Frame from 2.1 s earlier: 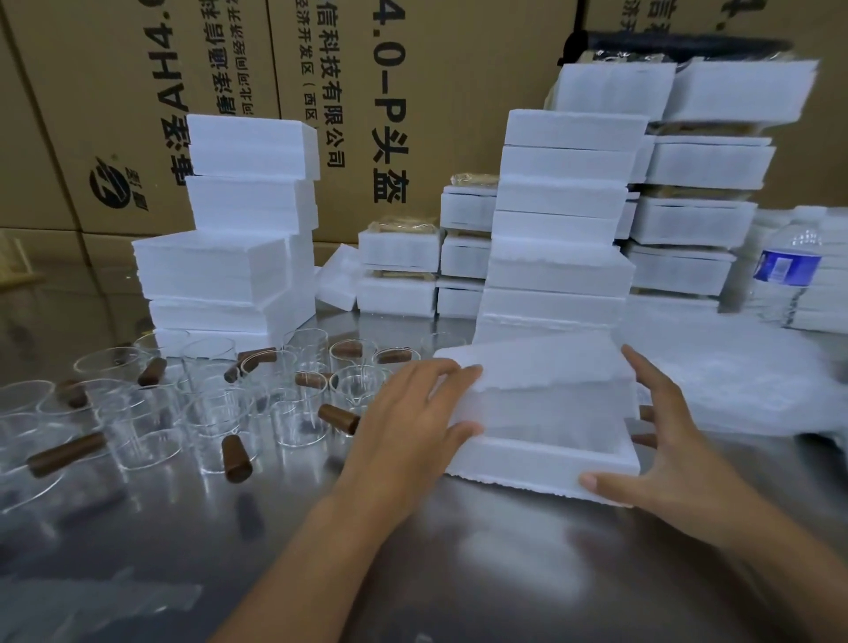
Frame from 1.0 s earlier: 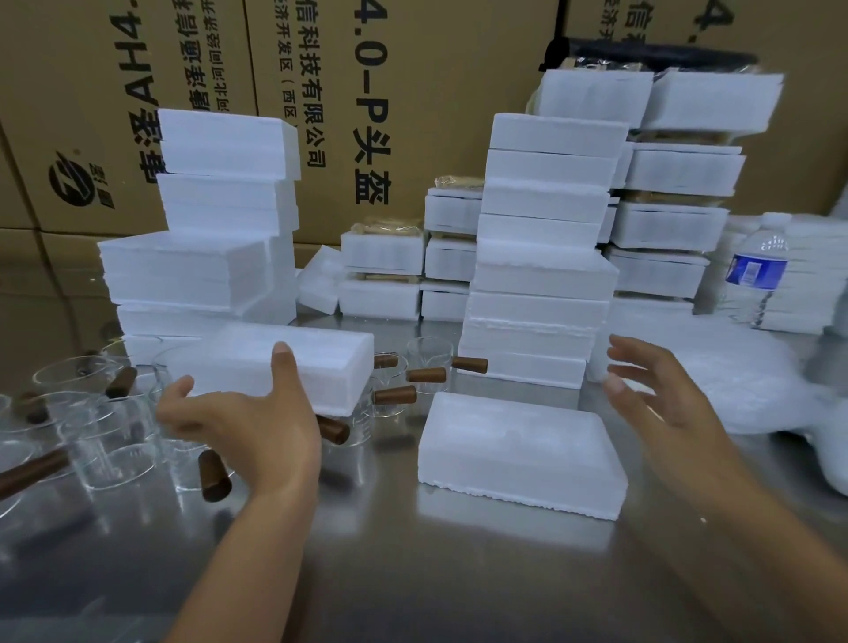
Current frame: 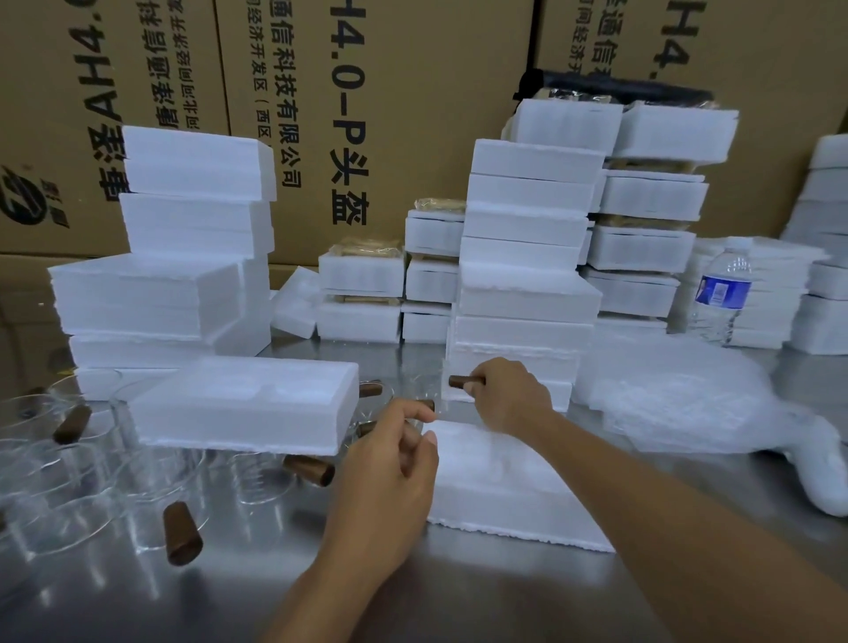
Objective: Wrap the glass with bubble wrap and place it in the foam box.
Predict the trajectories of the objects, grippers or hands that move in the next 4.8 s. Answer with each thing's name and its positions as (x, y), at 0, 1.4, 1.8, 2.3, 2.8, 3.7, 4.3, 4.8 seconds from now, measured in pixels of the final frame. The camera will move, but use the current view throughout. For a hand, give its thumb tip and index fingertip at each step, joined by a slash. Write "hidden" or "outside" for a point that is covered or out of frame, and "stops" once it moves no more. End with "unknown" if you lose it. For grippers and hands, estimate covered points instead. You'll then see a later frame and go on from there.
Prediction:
glass cup with wooden handle: (424, 391) (486, 393) (476, 393) (474, 391) (441, 372) (523, 404) (630, 344) (637, 344)
bubble wrap sheet: hidden (683, 396) (673, 397) (675, 394) (670, 365) (539, 471) (505, 474) (492, 457)
left hand: (428, 433)/(440, 424) (437, 373)/(474, 387) (438, 373)/(463, 383) (437, 370)/(458, 373) (401, 349)/(444, 350) (488, 387)/(504, 374) (560, 481)/(545, 458) (542, 466)/(500, 417)
right hand: (470, 375)/(472, 386) (628, 426)/(640, 429) (652, 419)/(656, 428) (657, 428)/(674, 450) (628, 360)/(631, 370) (548, 428)/(532, 398) (631, 386)/(628, 373) (629, 386)/(626, 377)

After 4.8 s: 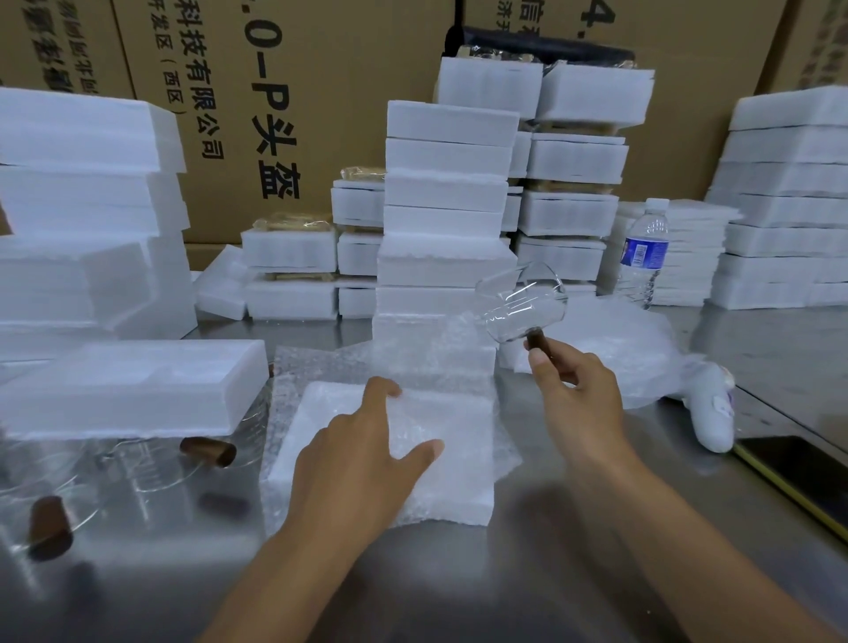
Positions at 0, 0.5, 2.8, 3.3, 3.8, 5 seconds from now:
glass cup with wooden handle: (521, 302) (528, 297) hidden (403, 330) (378, 364) (413, 400)
bubble wrap sheet: (391, 424) (382, 433) hidden (465, 399) (443, 389) (451, 337)
left hand: (442, 429)/(404, 384) (399, 389)/(399, 409) (379, 321)/(313, 268) (382, 352)/(388, 307) (361, 341)/(401, 343) (459, 442)/(418, 351)

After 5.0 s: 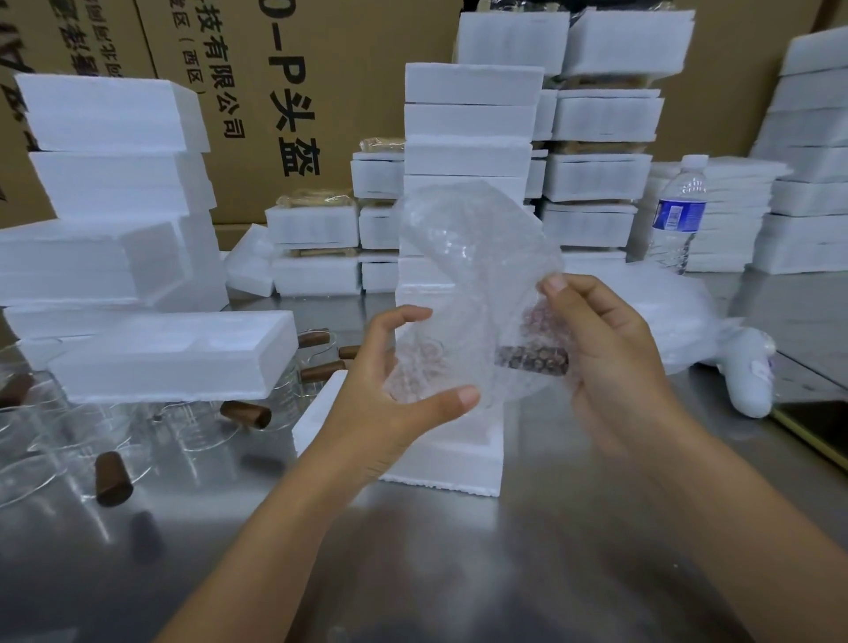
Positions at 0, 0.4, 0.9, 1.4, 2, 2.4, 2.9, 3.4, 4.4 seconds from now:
glass cup with wooden handle: (437, 361) (456, 382) (435, 369) (466, 390) (448, 384) (426, 365) (384, 357) (378, 381) (410, 393)
bubble wrap sheet: (474, 298) (465, 330) (442, 333) (483, 364) (448, 377) (433, 360) (396, 361) (387, 384) (424, 394)
left hand: (483, 400)/(441, 313) (502, 418)/(484, 356) (493, 400)/(460, 318) (510, 436)/(501, 337) (500, 429)/(457, 316) (468, 389)/(435, 359) (410, 380)/(397, 295) (360, 364)/(378, 312) (296, 342)/(252, 291)
right hand: (547, 281)/(532, 291) (516, 297)/(523, 302) (468, 358)/(483, 382) (481, 363)/(501, 318) (474, 345)/(463, 386) (510, 305)/(496, 301) (454, 363)/(448, 348) (433, 400)/(448, 390) (470, 414)/(466, 351)

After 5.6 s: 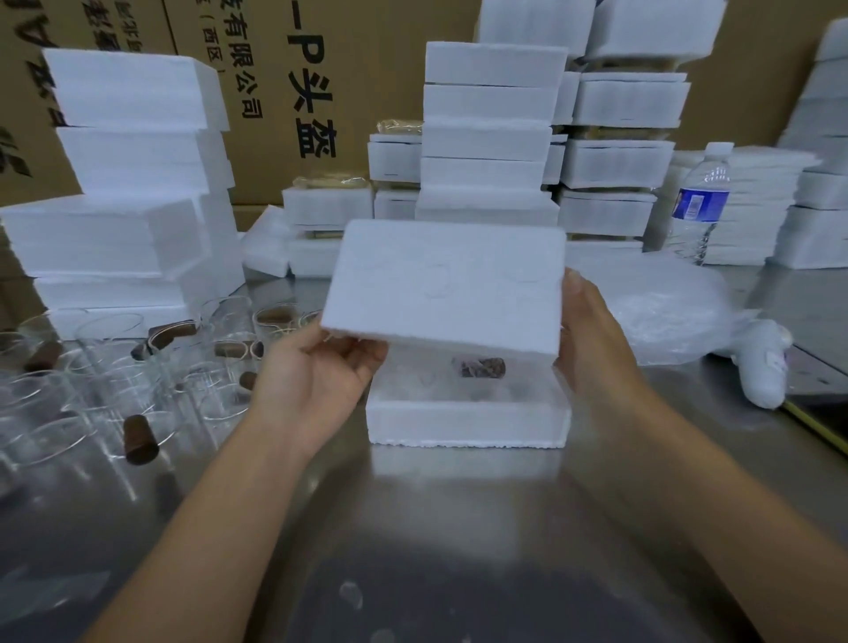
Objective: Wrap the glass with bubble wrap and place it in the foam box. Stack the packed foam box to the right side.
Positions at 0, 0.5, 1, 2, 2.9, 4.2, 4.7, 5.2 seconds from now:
white foam box lid: (448, 288) (463, 337) (469, 350) (470, 355) (467, 331) (499, 154) (496, 165) (496, 165)
white foam box base: (468, 404) (468, 404) (468, 404) (465, 422) (462, 391) (498, 202) (500, 218) (500, 218)
left hand: (346, 319)/(354, 306) (350, 306)/(357, 301) (385, 328)/(389, 302) (379, 331)/(391, 310) (364, 309)/(371, 303) (423, 360)/(427, 357) (428, 372)/(436, 356) unknown
right hand: (550, 267)/(530, 266) (553, 301)/(533, 303) (532, 316)/(519, 333) (532, 322)/(526, 343) (534, 325)/(508, 332) (529, 116)/(539, 159) (499, 33)/(515, 16) unknown

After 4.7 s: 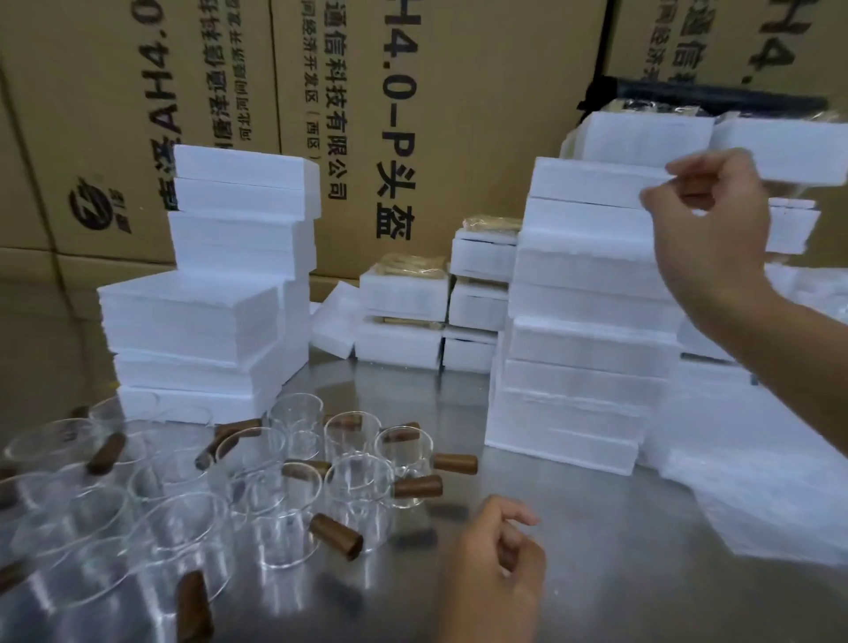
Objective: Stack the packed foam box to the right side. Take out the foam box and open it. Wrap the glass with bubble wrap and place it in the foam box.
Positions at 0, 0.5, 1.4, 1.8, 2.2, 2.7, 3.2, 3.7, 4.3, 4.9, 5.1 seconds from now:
white foam box lid: (192, 305) (192, 305) hidden hidden hidden hidden hidden (633, 469) (593, 531) (273, 421) (266, 441)
white foam box base: (193, 342) (193, 342) hidden hidden hidden hidden hidden (593, 518) (582, 601) (557, 555) (554, 561)

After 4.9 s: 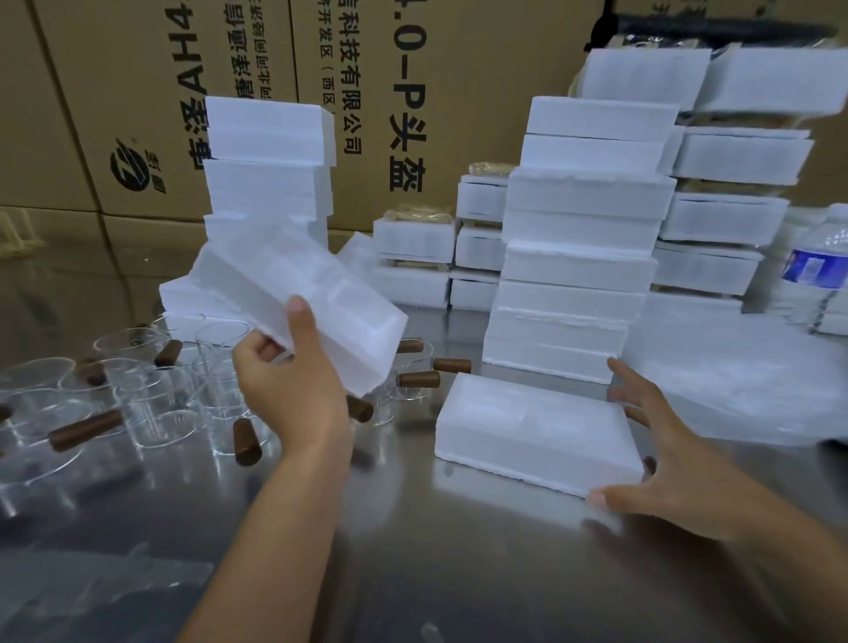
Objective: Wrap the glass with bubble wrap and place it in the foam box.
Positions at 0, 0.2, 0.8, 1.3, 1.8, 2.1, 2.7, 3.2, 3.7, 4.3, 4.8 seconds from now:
white foam box lid: (302, 302) (297, 324) (303, 322) (290, 307) (299, 336) (298, 350) (309, 351) stops
glass cup with wooden handle: (376, 398) (376, 398) (378, 396) (389, 369) (521, 334) (528, 337) (525, 361) (500, 370) (474, 359) (456, 347) (454, 346)
bubble wrap sheet: hidden hidden hidden hidden hidden hidden hidden (752, 379) (752, 379) (746, 371) (736, 389)
left hand: (286, 296)/(280, 319) (277, 313)/(297, 345) (279, 305)/(280, 341) (268, 310)/(261, 337) (290, 324)/(259, 361) (278, 326)/(241, 376) (513, 350)/(468, 323) (522, 365)/(500, 340) (483, 348)/(471, 334) (460, 334)/(467, 334) (458, 332)/(463, 329)
right hand: (582, 509)/(604, 357) (599, 489)/(597, 356) (417, 375)/(420, 372) (426, 351)/(430, 348) (568, 356)/(564, 355) (579, 361)/(576, 358) (576, 375)/(579, 367) (608, 362)/(589, 357) (698, 418)/(707, 404) (721, 383)/(718, 397) (706, 415)/(698, 424)

